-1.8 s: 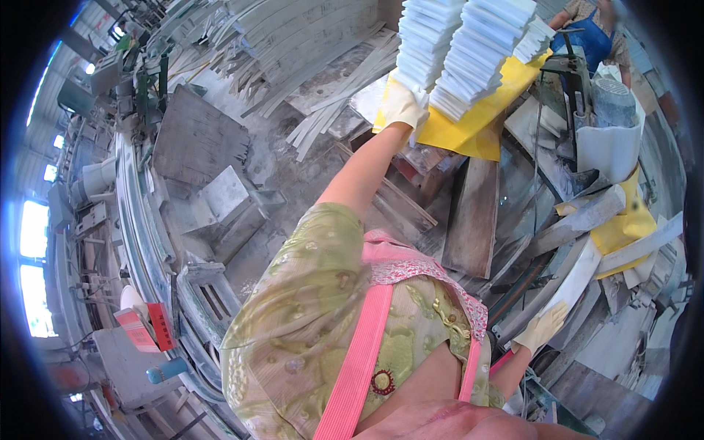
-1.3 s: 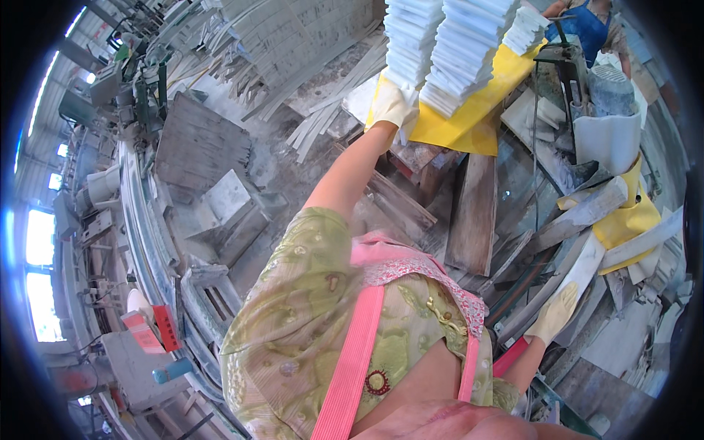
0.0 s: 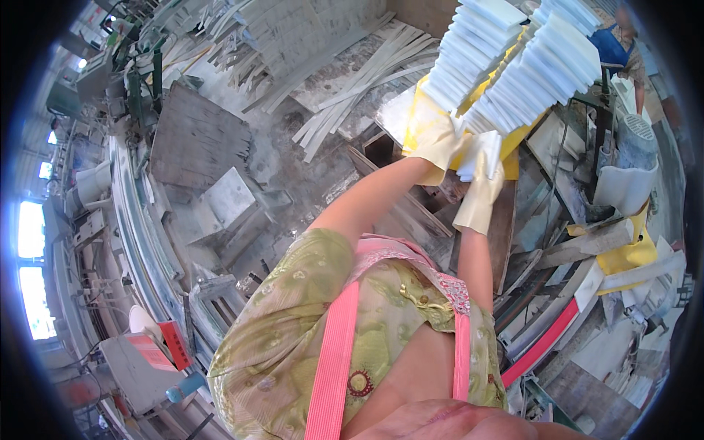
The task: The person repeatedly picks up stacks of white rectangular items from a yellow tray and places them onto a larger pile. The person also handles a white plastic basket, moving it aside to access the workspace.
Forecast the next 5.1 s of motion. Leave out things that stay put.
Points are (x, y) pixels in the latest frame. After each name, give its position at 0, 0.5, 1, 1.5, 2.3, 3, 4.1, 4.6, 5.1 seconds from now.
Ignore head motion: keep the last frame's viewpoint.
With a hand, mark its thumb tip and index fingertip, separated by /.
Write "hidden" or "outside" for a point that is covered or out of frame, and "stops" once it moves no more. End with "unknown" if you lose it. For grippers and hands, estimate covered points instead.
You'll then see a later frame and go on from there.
white marble tile: (482, 154) (463, 130) hidden hidden hidden hidden hidden hidden hidden
right hand: (480, 151)/(482, 146) (477, 160)/(477, 148) (568, 312)/(574, 312) (548, 314)/(559, 316) (546, 318)/(556, 321) (558, 322)/(568, 322) (556, 312)/(565, 312) (555, 315)/(563, 315) (554, 318)/(561, 318)

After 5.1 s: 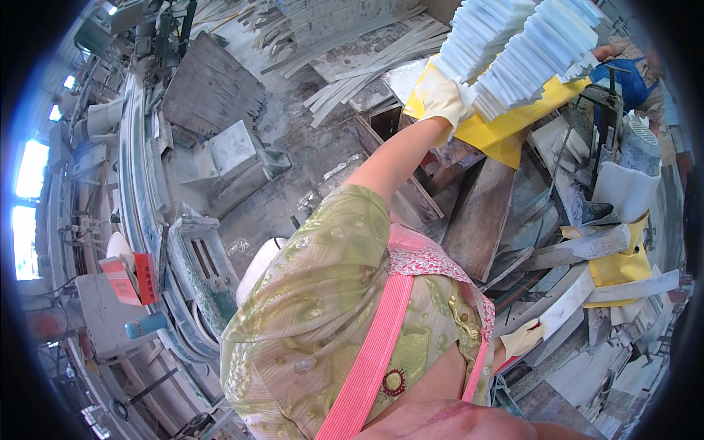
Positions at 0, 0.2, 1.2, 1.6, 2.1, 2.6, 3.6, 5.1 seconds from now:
small stack of white marble tiles: (465, 103) (466, 104) (461, 107) (449, 112) (444, 110) (451, 112) (468, 114) (453, 120)
white marble tile: hidden hidden (552, 317) (563, 311) (564, 304) (570, 297) (474, 108) hidden
left hand: (470, 113)/(458, 104) (470, 113)/(457, 102) (470, 117)/(460, 108) (458, 101)/(447, 86) (468, 104)/(455, 84) (471, 109)/(449, 81) (481, 119)/(464, 105) (441, 126)/(465, 84)
right hand: (537, 321)/(544, 324) (536, 321)/(543, 324) (535, 326)/(555, 314) (544, 323)/(555, 318) (545, 314)/(562, 311) (550, 306)/(568, 295) (462, 122)/(467, 121) (517, 172)/(508, 156)

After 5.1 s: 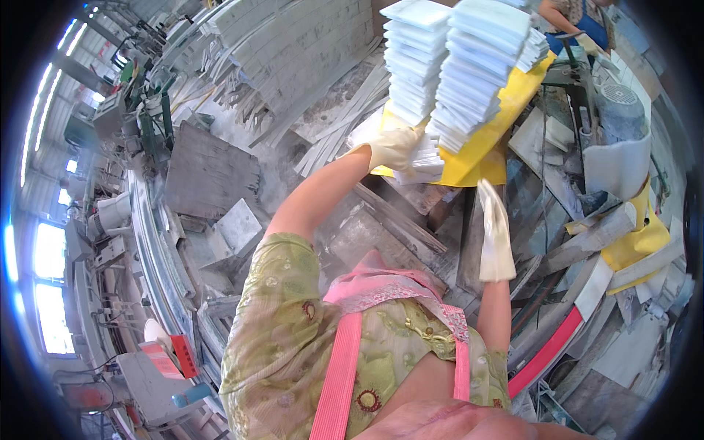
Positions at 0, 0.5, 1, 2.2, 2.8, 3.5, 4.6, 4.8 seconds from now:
small stack of white marble tiles: (421, 163) (429, 162) (419, 156) (420, 168) (414, 178) (333, 58) (352, 58) hidden
left hand: (411, 174)/(423, 121) (406, 159)/(391, 132) (408, 157)/(394, 139) (292, 199)/(293, 193) (304, 114)/(310, 115) (257, 36)/(255, 38) (318, 93)/(324, 97) (318, 93)/(324, 95)
right hand: (496, 196)/(485, 180) (468, 141)/(446, 137) (440, 148)/(437, 140) (437, 180)/(416, 139) (419, 199)/(428, 150) (332, 68)/(344, 42) (354, 59)/(363, 54) (352, 56)/(357, 49)

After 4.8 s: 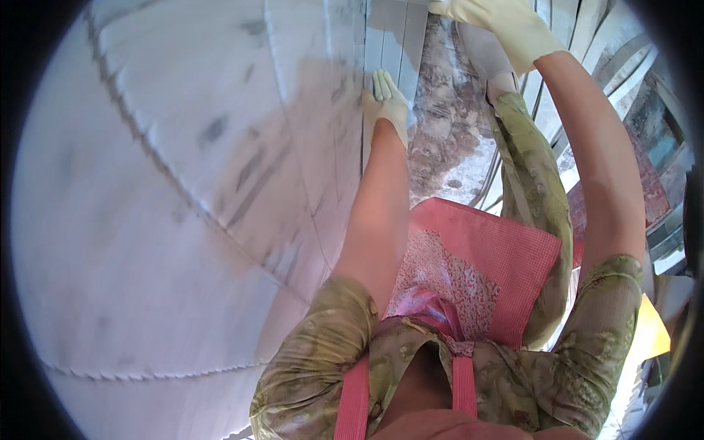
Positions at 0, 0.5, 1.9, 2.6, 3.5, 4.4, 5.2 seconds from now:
long thin grey strip: (374, 46) (374, 46) (373, 30) (377, 24) (373, 10) (379, 14) outside
left hand: (359, 90)/(371, 76) (363, 89)/(379, 87) (396, 15)/(388, 15) (396, 17)/(383, 16) (404, 3)/(387, 3) (385, 7)/(375, 6) outside

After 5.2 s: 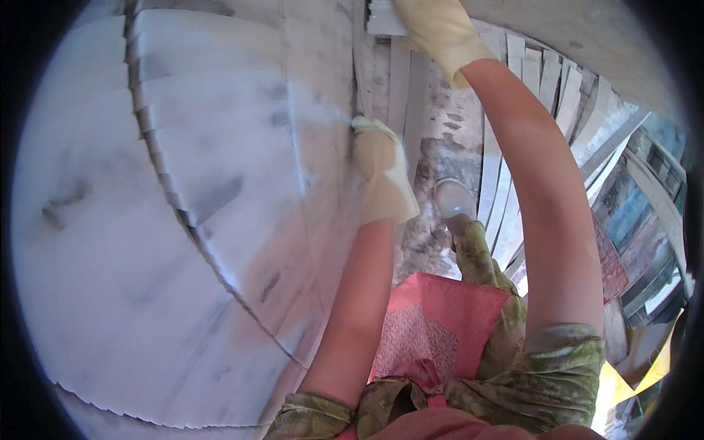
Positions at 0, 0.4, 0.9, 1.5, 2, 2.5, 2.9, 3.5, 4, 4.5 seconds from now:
small stack of white marble tiles: (386, 18) (385, 15) (388, 17) (386, 15) (368, 15) (388, 15) (377, 15) (392, 17) (398, 24) (398, 22)
long thin grey strip: (365, 126) (366, 119) (369, 120) (373, 125) (367, 139) (373, 124) (369, 115) stops
left hand: (373, 124)/(369, 129) (382, 142)/(378, 128) (379, 117)/(383, 116) (374, 113)/(383, 121) (370, 122)/(377, 113) (368, 112)/(388, 114) (358, 101)/(376, 107) (387, 112)/(384, 108) (373, 135)/(371, 123) (370, 103)/(377, 114)
right hand: (405, 5)/outside (407, 15)/outside (399, 33)/outside (402, 7)/outside (401, 43)/outside (402, 8)/outside outside (376, 31)/(380, 33) (415, 12)/(417, 2) (422, 20)/(420, 1)

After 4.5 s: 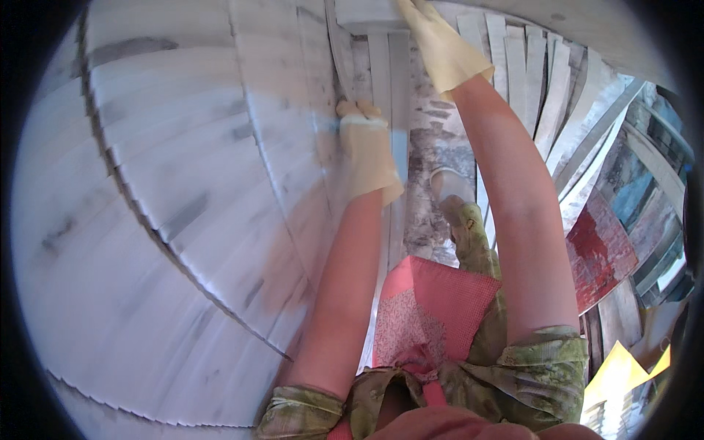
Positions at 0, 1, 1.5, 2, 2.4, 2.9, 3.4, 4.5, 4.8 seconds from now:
small stack of white marble tiles: (371, 15) (376, 24) (365, 28) (384, 33) stops
long thin grey strip: (351, 110) (356, 108) (355, 109) (353, 106) (377, 194) (385, 259) (374, 121) outside (233, 348)
left hand: (355, 100)/(364, 110) (368, 100)/(355, 96) (365, 101)/(355, 95) (373, 109)/(358, 107) (383, 190)/(371, 185) (399, 254)/(402, 253) (392, 116)/(385, 92) (382, 279)/(360, 270) (389, 302)/(388, 291)
right hand: (393, 10)/outside outside (416, 34)/outside (389, 3)/outside (463, 121)/(457, 106) (464, 180)/(458, 158) (437, 153)/(434, 140) (483, 240)/(481, 220) (509, 323)/(509, 312)

